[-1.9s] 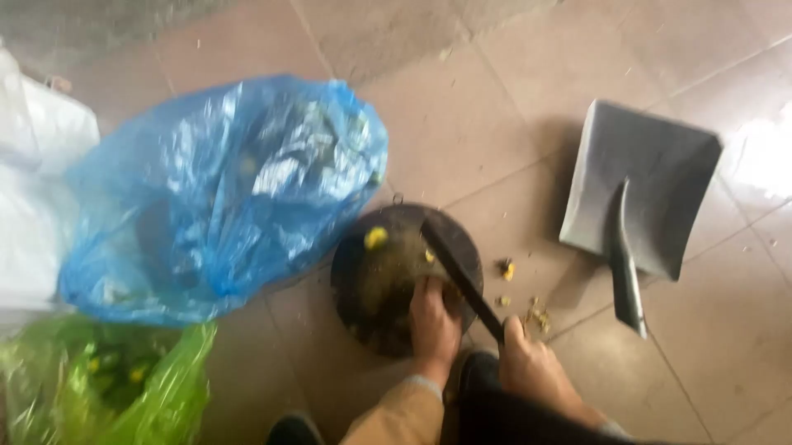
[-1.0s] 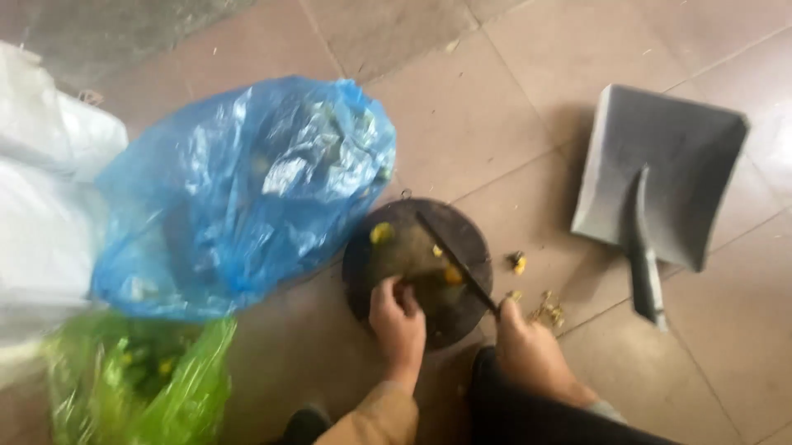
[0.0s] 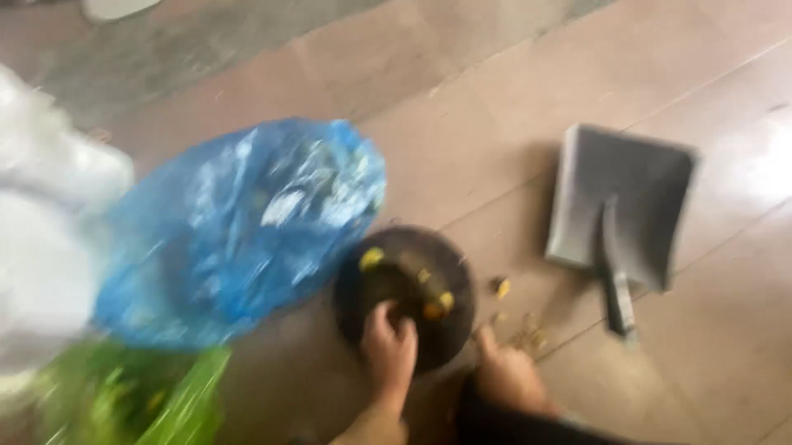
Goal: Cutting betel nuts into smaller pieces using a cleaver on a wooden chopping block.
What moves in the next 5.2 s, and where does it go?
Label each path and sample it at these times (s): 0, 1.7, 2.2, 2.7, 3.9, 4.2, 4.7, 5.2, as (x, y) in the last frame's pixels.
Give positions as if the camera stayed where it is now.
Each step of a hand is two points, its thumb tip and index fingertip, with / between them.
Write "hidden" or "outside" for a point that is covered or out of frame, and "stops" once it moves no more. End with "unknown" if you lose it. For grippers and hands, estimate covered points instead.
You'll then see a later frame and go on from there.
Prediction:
dark steel cleaver: (470, 290) hidden hidden hidden (436, 298) (434, 297) (435, 291) (427, 279)
left hand: (402, 323)/(392, 302) (746, 214)/(745, 209) unknown

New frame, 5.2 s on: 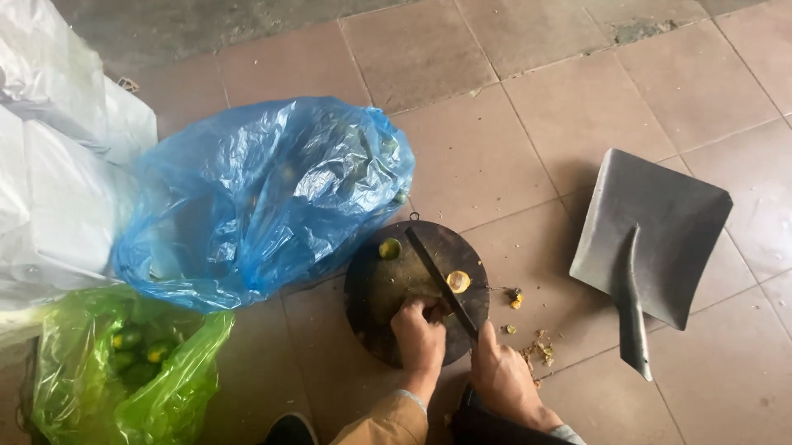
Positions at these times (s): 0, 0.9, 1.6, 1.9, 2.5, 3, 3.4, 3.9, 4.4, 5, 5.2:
dark steel cleaver: (442, 282) (437, 291) (437, 298) (433, 306) (436, 290) (494, 288) (482, 286) (473, 279) (478, 276) stops
left hand: (435, 313)/(444, 300) (347, 320)/(341, 310) (435, 318)/(435, 305) (435, 323)/(435, 308) (438, 335)/(426, 312) (465, 302)/(441, 279) (459, 282)/(465, 271) (454, 279)/(463, 274) (457, 294)/(457, 286) (460, 290)/(456, 285) (465, 287)/(458, 284)
right hand: (480, 356)/(484, 348) (488, 364)/(485, 347) (487, 375)/(482, 361) (486, 376)/(480, 356) (468, 353)/(477, 344) (513, 357)/(523, 359) (505, 353)/(515, 356) (504, 348)/(509, 349) (504, 344)/(511, 350) (503, 350)/(512, 355) (501, 350)/(509, 355)

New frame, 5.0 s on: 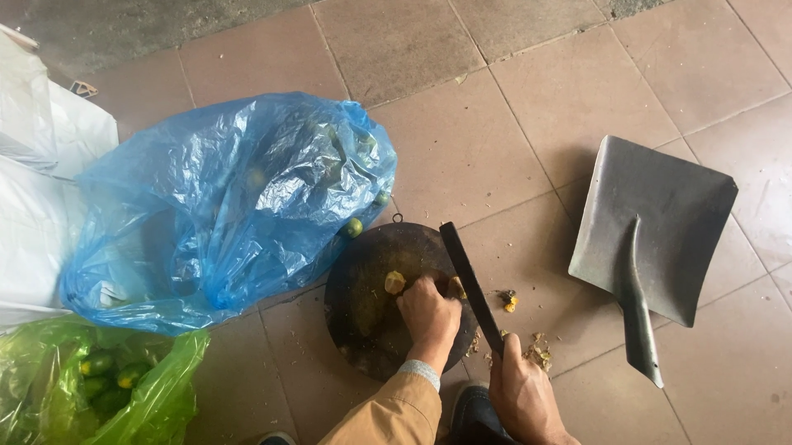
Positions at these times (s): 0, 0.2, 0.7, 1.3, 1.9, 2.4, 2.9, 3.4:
dark steel cleaver: (470, 282) (471, 284) (463, 283) (450, 271) (451, 293) (439, 279) (436, 267) (454, 267)
left hand: (450, 296)/(445, 290) (455, 292)/(447, 290) (448, 303)/(445, 292) (357, 313)/(344, 294) (439, 315)/(435, 294) (453, 319)/(444, 300) (457, 326)/(445, 318) (468, 343)/(454, 311)
right hand: (496, 360)/(506, 365) (494, 360)/(503, 365) (494, 354)/(501, 356) (494, 350)/(492, 341) (497, 377)/(493, 362) (489, 364)/(487, 346) (484, 348)/(481, 331) (479, 335)/(481, 327)

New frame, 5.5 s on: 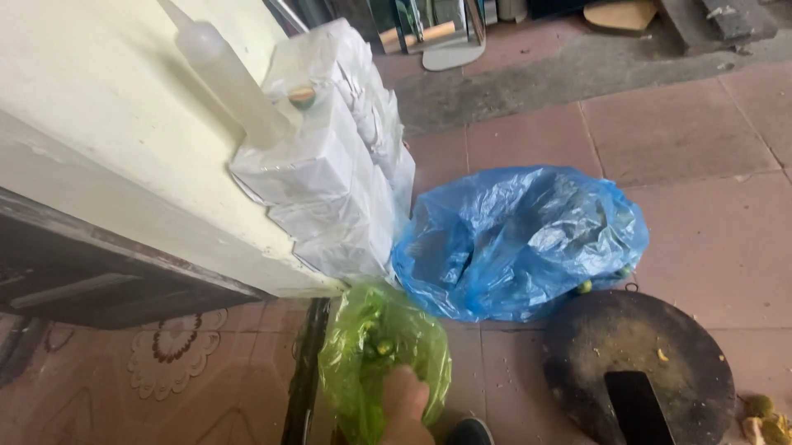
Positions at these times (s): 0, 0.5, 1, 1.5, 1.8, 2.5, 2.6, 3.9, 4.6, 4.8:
dark steel cleaver: hidden hidden outside (712, 414) (695, 408) (686, 364) (684, 362) (671, 374) (676, 352) (671, 350)
green betel nut: hidden hidden (542, 303) (679, 370) (696, 371) (697, 370) (696, 369) (680, 369) (681, 361) (685, 363)
left hand: (412, 389)/(416, 389) (399, 337)/(377, 341) (534, 306)/(511, 296) (667, 396)/(661, 362) (681, 398)/(676, 367) (676, 389)/(683, 367) (674, 389)/(677, 365) stops

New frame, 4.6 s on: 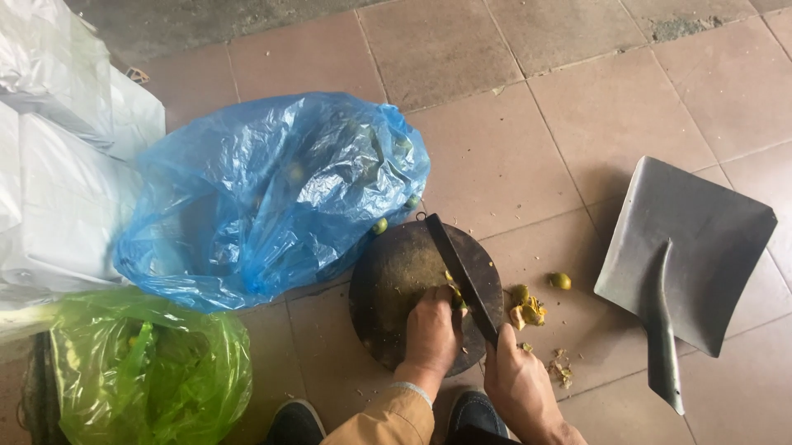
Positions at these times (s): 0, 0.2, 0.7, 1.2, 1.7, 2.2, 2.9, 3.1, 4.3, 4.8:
dark steel cleaver: (460, 274) (456, 273) (459, 280) (461, 285) (460, 278) (465, 276) (507, 337) (458, 285) (476, 298) (469, 299)

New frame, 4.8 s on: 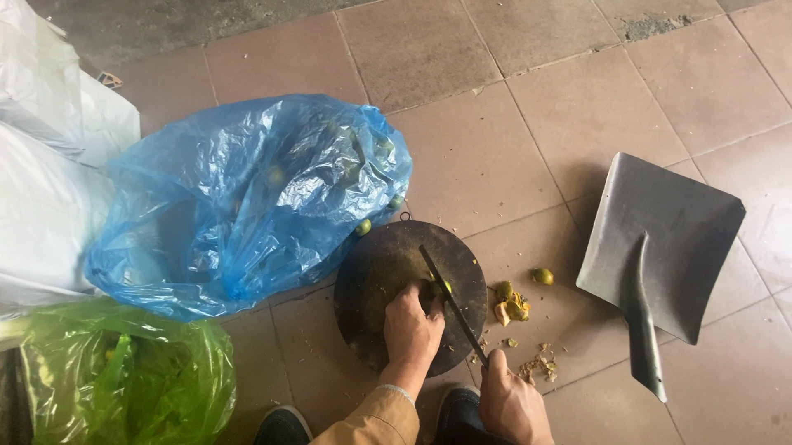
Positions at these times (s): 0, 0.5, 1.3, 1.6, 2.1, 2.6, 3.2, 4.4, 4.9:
dark steel cleaver: (453, 303) (446, 286) (504, 307) (491, 320) (486, 315) (453, 305) (444, 308) (434, 291) (449, 294)
betel nut half with pale cut face: hidden hidden (435, 384) (436, 385) (441, 361) (432, 312) (435, 313) (425, 310) hidden
left hand: (441, 300)/(434, 288) (431, 315)/(423, 310) (414, 386)/(407, 382) (444, 389)/(435, 388) (447, 367)/(432, 343) (438, 314)/(421, 300) (436, 307)/(435, 308) (430, 307)/(428, 308) (386, 321)/(381, 317)
right hand: (493, 381)/(493, 377) (476, 346)/(486, 347) (501, 367)/(509, 387) (509, 391)/(511, 380) (510, 387)/(515, 382) (482, 372)/(491, 373) (483, 380)/(485, 373) (478, 364)/(475, 358) (493, 371)/(489, 362)

